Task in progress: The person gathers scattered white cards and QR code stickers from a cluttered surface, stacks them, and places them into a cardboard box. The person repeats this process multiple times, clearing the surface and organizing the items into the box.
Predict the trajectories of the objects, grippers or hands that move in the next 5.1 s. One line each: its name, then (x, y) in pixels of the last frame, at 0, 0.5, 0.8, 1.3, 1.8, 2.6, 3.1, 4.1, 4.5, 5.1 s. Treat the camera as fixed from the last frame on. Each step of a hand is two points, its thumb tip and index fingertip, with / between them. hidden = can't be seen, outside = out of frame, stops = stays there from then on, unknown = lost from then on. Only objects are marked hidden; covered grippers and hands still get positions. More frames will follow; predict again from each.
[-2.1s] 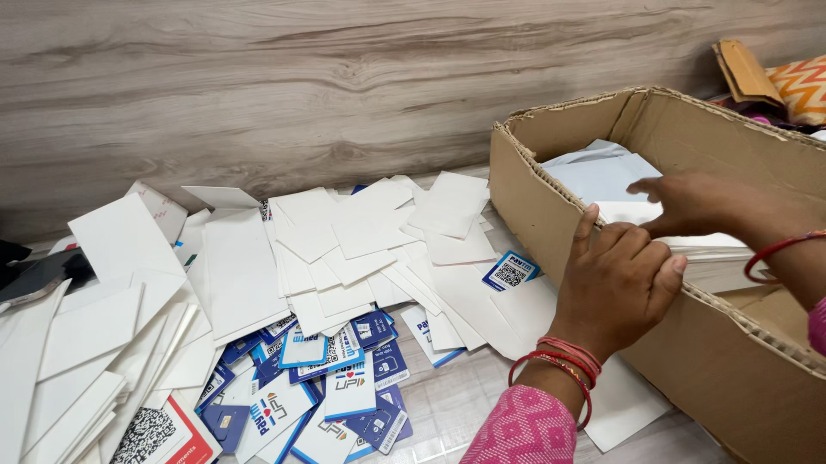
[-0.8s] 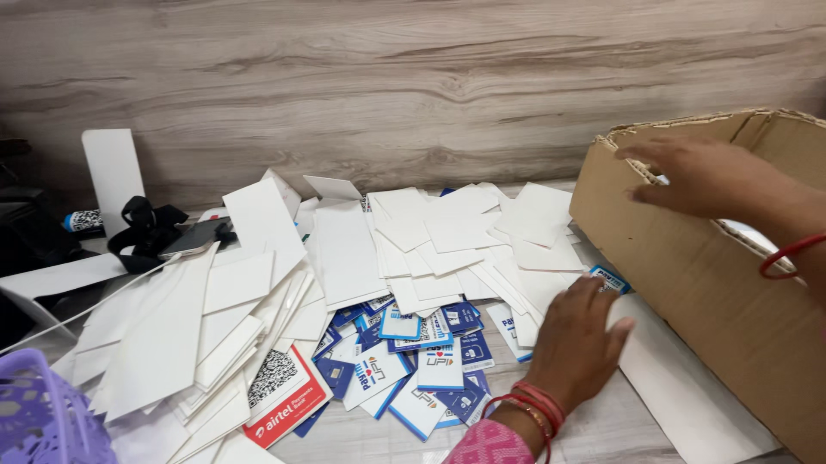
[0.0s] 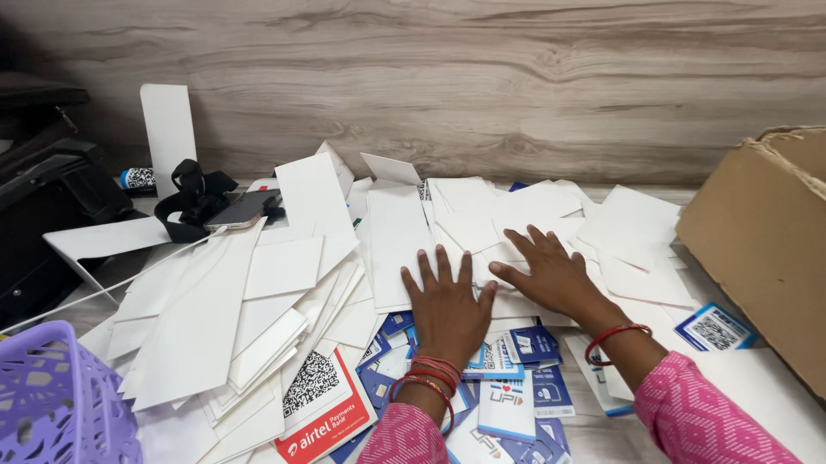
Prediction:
stack of long white cards: hidden hidden hidden hidden hidden hidden (580, 295) (594, 233) (450, 263) (396, 256)
red Airtel QR sticker: hidden hidden hidden hidden hidden hidden hidden (613, 192) (631, 206) (631, 206)
left hand: (494, 285)/(468, 252) (489, 295)/(468, 259) (475, 296)/(469, 312) (473, 317)/(452, 290) (480, 320)/(457, 293) (480, 321)/(459, 292) (480, 320)/(459, 290) (478, 311)/(456, 284) (465, 295)/(465, 284) (387, 284)/(399, 277)
right hand: (492, 273)/(510, 234) (487, 276)/(491, 246) (495, 316)/(491, 285) (497, 328)/(520, 290) (501, 330)/(511, 295) (523, 351)/(514, 306) (503, 341)/(506, 291) (627, 268)/(630, 245) (510, 338)/(478, 308) (473, 359)/(483, 307)

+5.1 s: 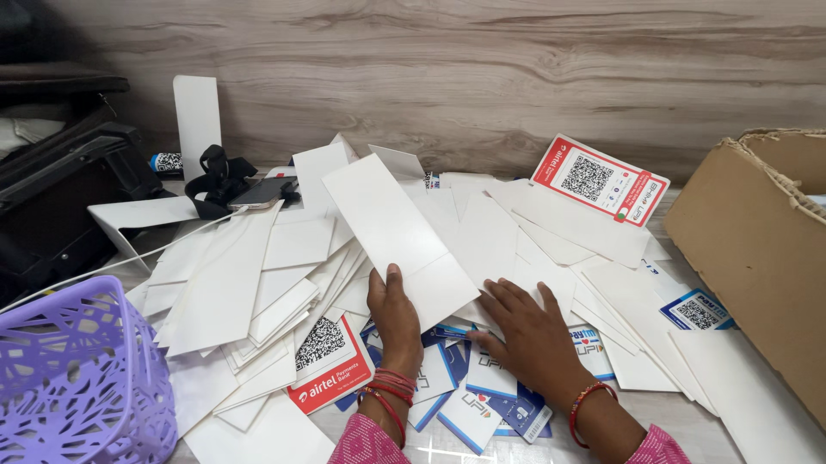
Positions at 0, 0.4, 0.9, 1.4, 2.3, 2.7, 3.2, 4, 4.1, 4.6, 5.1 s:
stack of long white cards: (400, 241) (417, 245) (417, 246) (431, 250) (427, 253) (429, 244) (424, 247) (429, 251) (428, 251) (413, 250) (418, 258)
long white card: hidden (513, 264) (496, 264) (534, 225) hidden hidden hidden hidden hidden hidden hidden
long white card: hidden hidden hidden hidden hidden hidden hidden (495, 265) (495, 266) (522, 229) hidden
left hand: (391, 266)/(403, 261) (399, 266)/(416, 267) (398, 266)/(413, 263) (416, 265)/(428, 270) (438, 270)/(433, 262) (446, 278)/(431, 258) (417, 260)/(417, 259) (422, 262)/(418, 261) (420, 262)/(418, 260) (418, 266)/(410, 258) (430, 261)/(421, 259)
right hand: (468, 337)/(479, 290) (471, 337)/(497, 276) (501, 314)/(506, 286) (550, 271)/(564, 270) (479, 320)/(493, 274) (520, 294)/(534, 259) (519, 329)/(539, 273) (498, 371)/(503, 297) (497, 350)/(500, 295) (563, 275)/(560, 290) (494, 326)/(474, 294)

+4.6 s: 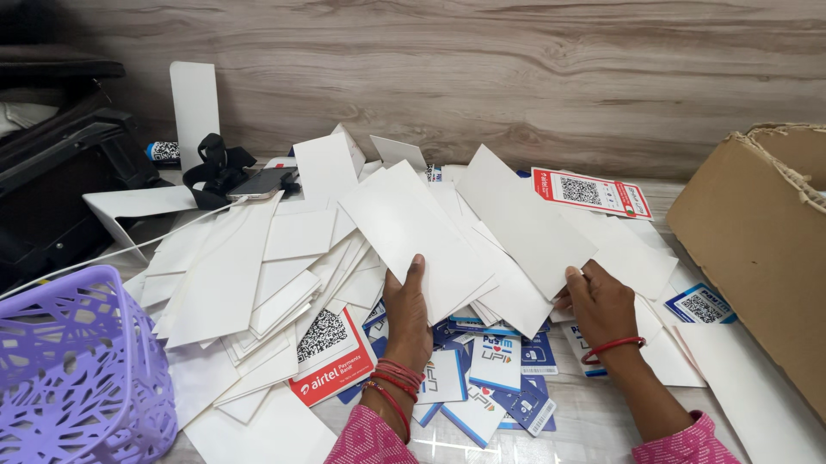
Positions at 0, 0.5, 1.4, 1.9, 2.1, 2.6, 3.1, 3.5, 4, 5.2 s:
stack of long white cards: (416, 241) (421, 249) (438, 245) (389, 240) (391, 240) (410, 241) (437, 247) (460, 239) (552, 191) (488, 221)
long white card: hidden hidden hidden (495, 264) (496, 263) (529, 223) hidden hidden hidden hidden
left hand: (420, 257)/(413, 250) (433, 252)/(423, 250) (461, 270)/(444, 254) (410, 256)/(393, 246) (407, 256)/(394, 247) (428, 258)/(412, 248) (454, 270)/(439, 257) (492, 283)/(463, 262) (505, 284)/(489, 258) (492, 273)/(486, 269)
right hand: (567, 268)/(563, 283) (496, 319)/(477, 287) (474, 338)/(496, 281) (498, 348)/(502, 278) (516, 343)/(508, 284) (572, 257)/(575, 249) (466, 341)/(464, 284) (501, 296)/(520, 256) (566, 255)/(554, 242) (510, 330)/(521, 254)

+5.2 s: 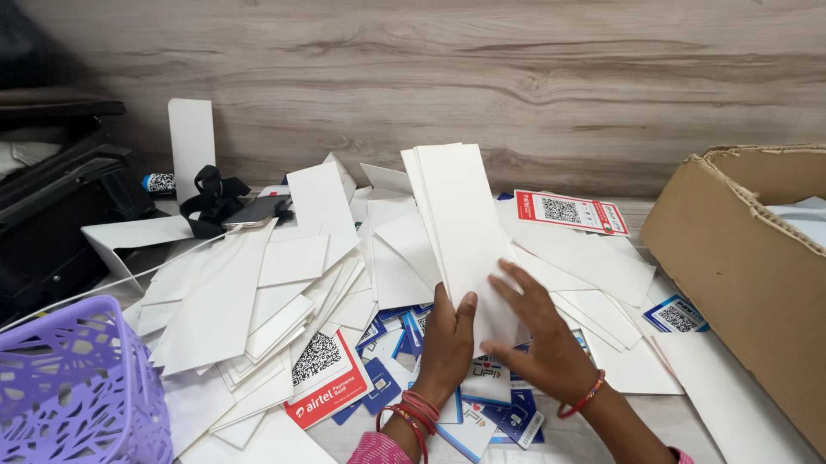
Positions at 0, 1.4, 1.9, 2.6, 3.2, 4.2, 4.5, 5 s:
stack of long white cards: (462, 245) outside outside outside outside hidden hidden hidden
stack of long white cards: hidden hidden hidden hidden hidden (536, 284) (535, 278) (549, 254)
left hand: (471, 292)/(467, 288) outside outside outside outside (495, 312)/(485, 297) (497, 313)/(483, 292) (500, 306)/(486, 280)
right hand: (490, 345)/(496, 274) outside outside/(787, 269) (814, 326)/(773, 296) (765, 226)/(741, 188) (535, 334)/(556, 315) (520, 348)/(540, 299) (583, 301)/(601, 336)

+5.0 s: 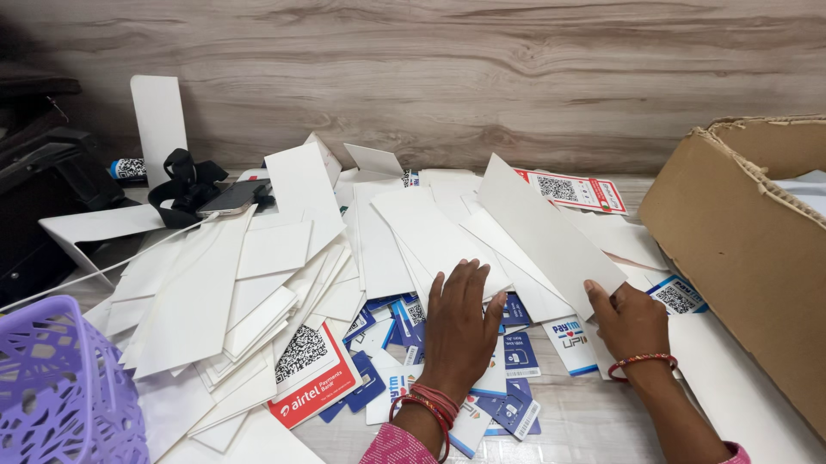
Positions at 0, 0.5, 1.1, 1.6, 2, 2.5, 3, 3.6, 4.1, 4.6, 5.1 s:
stack of long white cards: (551, 236) (444, 245) (446, 249) (440, 244) (464, 250) (462, 257) (466, 257) (468, 258) (477, 260) (467, 264) (475, 269)
long white card: hidden (533, 264) (517, 262) (528, 242) (519, 243) hidden hidden hidden hidden hidden hidden
long white card: hidden hidden hidden hidden hidden hidden (572, 283) (565, 243) (576, 223) hidden hidden
left hand: (502, 294)/(486, 266) (485, 287)/(458, 256) (442, 280)/(428, 260) (439, 272)/(431, 257) (458, 271)/(448, 260) (460, 286)/(448, 264) (459, 285)/(448, 263) (458, 283)/(452, 265) (471, 283)/(461, 273) (461, 281)/(457, 273) (470, 285)/(462, 274)
right hand: (588, 285)/(606, 322) (516, 325)/(505, 295) (501, 343)/(524, 293) (563, 290)/(568, 260) (543, 297)/(543, 264) (531, 313)/(558, 277) (539, 337)/(548, 292) (591, 288)/(584, 261) (600, 283)/(611, 245) (521, 303)/(533, 274) (572, 301)/(598, 276)

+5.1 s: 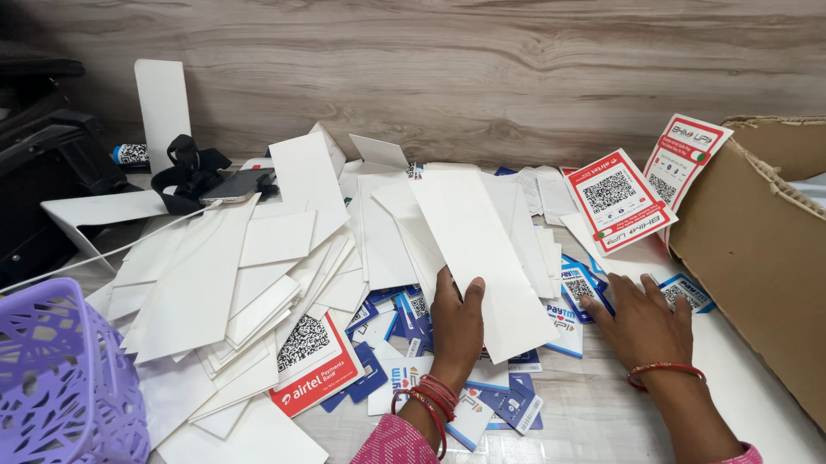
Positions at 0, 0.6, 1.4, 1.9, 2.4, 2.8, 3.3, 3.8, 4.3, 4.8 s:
red Airtel QR sticker: (619, 201) (619, 201) (612, 293) (595, 312) (620, 261) (641, 266) stops
right hand: (580, 299)/(607, 275) (603, 295)/(649, 270) (636, 269)/(649, 252) (546, 335)/(542, 296) (609, 315)/(603, 287) (574, 304)/(594, 281) (633, 271)/(636, 253) (551, 309)/(542, 294) (640, 355)/(662, 321) (596, 318)/(609, 296)

